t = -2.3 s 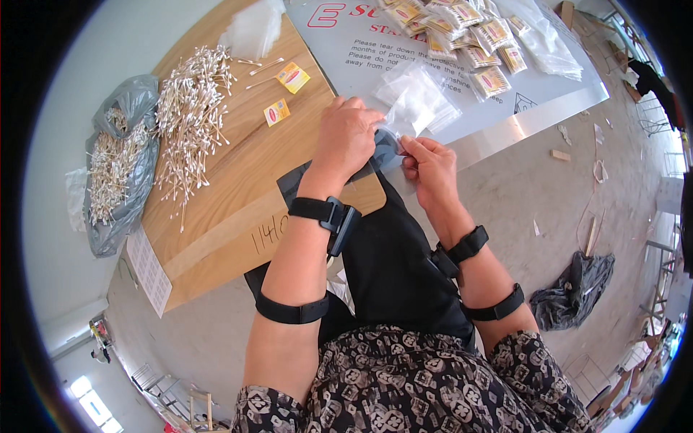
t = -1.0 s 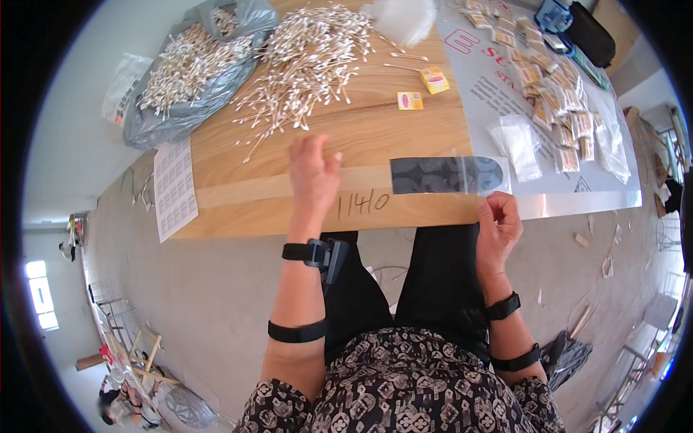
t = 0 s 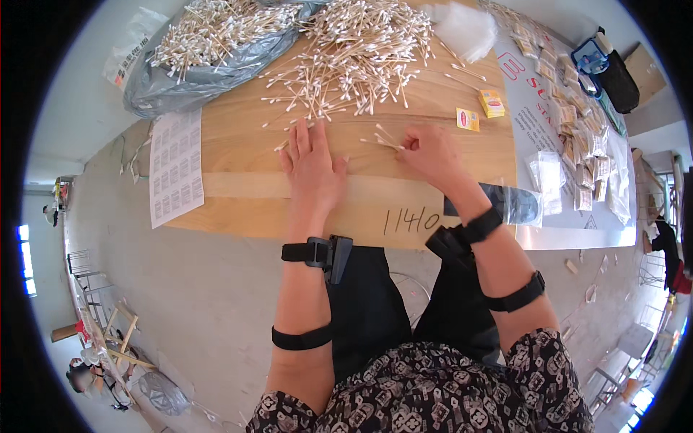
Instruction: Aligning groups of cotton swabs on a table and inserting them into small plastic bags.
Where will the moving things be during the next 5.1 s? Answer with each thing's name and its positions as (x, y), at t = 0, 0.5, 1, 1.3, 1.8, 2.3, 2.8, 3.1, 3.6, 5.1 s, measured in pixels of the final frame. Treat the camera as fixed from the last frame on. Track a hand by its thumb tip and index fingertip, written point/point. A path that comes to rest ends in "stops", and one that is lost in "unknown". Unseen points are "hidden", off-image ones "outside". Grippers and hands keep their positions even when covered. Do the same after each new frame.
bunch of cotton swabs: (384, 139) (399, 160) (399, 170) (400, 172) (405, 179) (407, 192) (405, 190) (406, 192) (407, 194) (411, 196)
left hand: (338, 158)/(319, 121) (383, 194)/(377, 151) (395, 207)/(385, 164) (396, 209)/(387, 167) (412, 210)/(395, 165) (415, 227)/(400, 178) (409, 210)/(391, 166) (408, 213)/(393, 168) (408, 215)/(391, 170) (396, 194)/(371, 161)
right hand: (404, 149)/(408, 147) (423, 168)/(425, 164) (420, 177)/(421, 172) (417, 168)/(417, 166) (419, 171)/(418, 169) (424, 193)/(427, 190) (427, 187)/(431, 186) (424, 198)/(429, 198) (423, 205)/(429, 205) (440, 188)/(441, 175)

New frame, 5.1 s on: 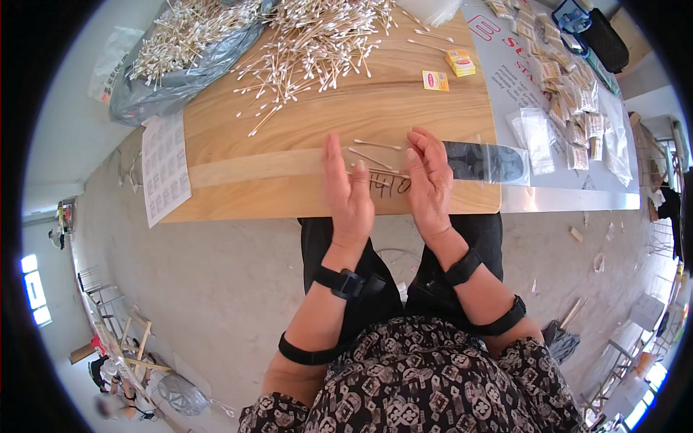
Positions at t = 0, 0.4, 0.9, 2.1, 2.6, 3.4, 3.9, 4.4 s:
left hand: (363, 164)/(336, 135) (376, 178)/(368, 128) (359, 148)/(347, 126) (377, 168)/(362, 129) (384, 181)/(368, 140) (362, 159)/(348, 135) (358, 159)/(349, 133) unknown
right hand: (408, 152)/(409, 139) (428, 136)/(417, 123) (420, 128)/(409, 115) (413, 130)/(408, 121) (405, 152)/(405, 144) (390, 81)/(398, 81) (395, 101)/(402, 103) (388, 125)/(399, 124)

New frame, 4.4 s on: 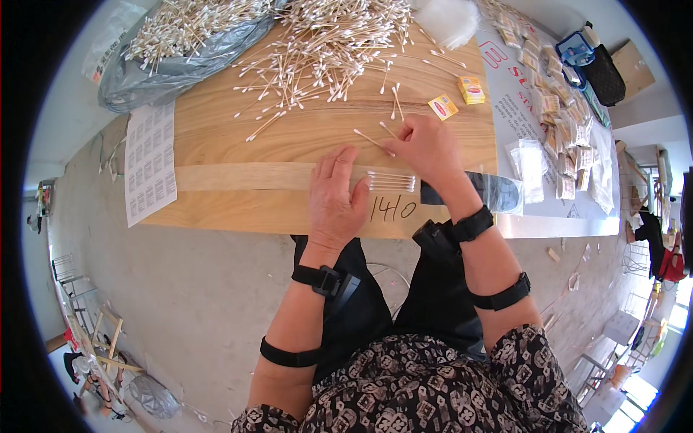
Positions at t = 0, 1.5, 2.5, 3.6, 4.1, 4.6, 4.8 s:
right hand: (395, 144)/(405, 144) (390, 120)/(394, 118) (407, 142)/(406, 139) (357, 108)/(375, 110) (383, 95)/(394, 97) (397, 121)/(405, 122) (402, 139)/(407, 138)

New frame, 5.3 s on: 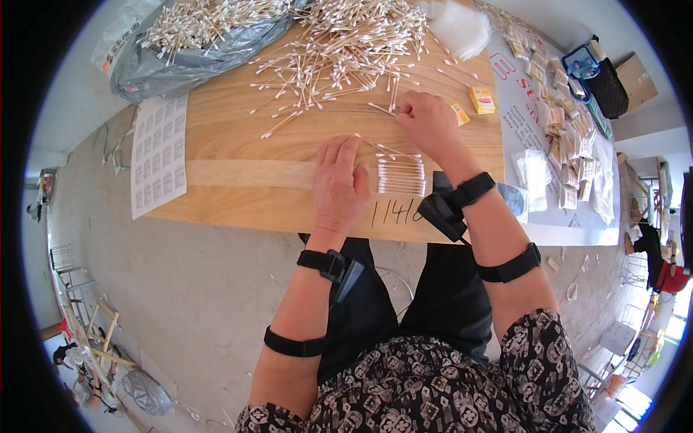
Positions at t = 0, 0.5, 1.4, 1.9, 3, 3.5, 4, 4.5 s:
bunch of cotton swabs: (401, 175) (398, 175) (408, 179) (408, 167) (402, 184) (406, 190) (438, 190) (466, 191)
left hand: (358, 167)/(359, 139) (354, 153)/(357, 144) (393, 149)/(397, 131) (410, 182)/(393, 136) (403, 205)/(392, 160) (411, 215)/(397, 167) unknown
right hand: (402, 116)/(407, 114) (404, 155)/(408, 150) (429, 146)/(419, 134) (451, 154)/(436, 141) (407, 203)/(411, 169) (396, 219)/(415, 169) (477, 205)/(492, 190) (485, 199)/(488, 202)

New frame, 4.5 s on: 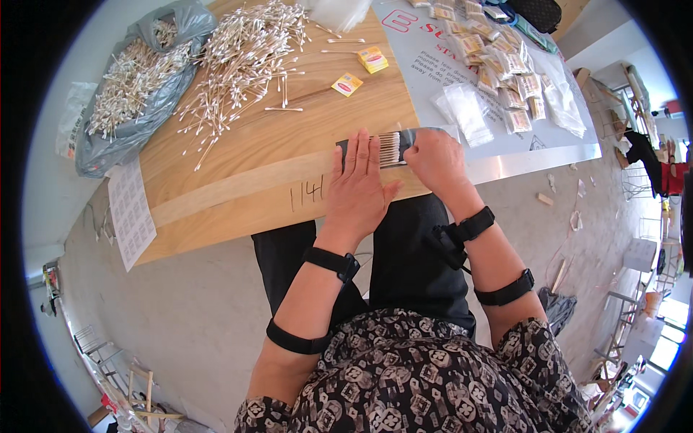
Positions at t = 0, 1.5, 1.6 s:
bunch of cotton swabs: (382, 149) (403, 147) (405, 147)
left hand: (393, 182)/(372, 139) (406, 183)/(376, 141) (408, 183)/(378, 141)
right hand: (415, 151)/(421, 153) (435, 136)/(430, 146) (434, 135)/(429, 144)

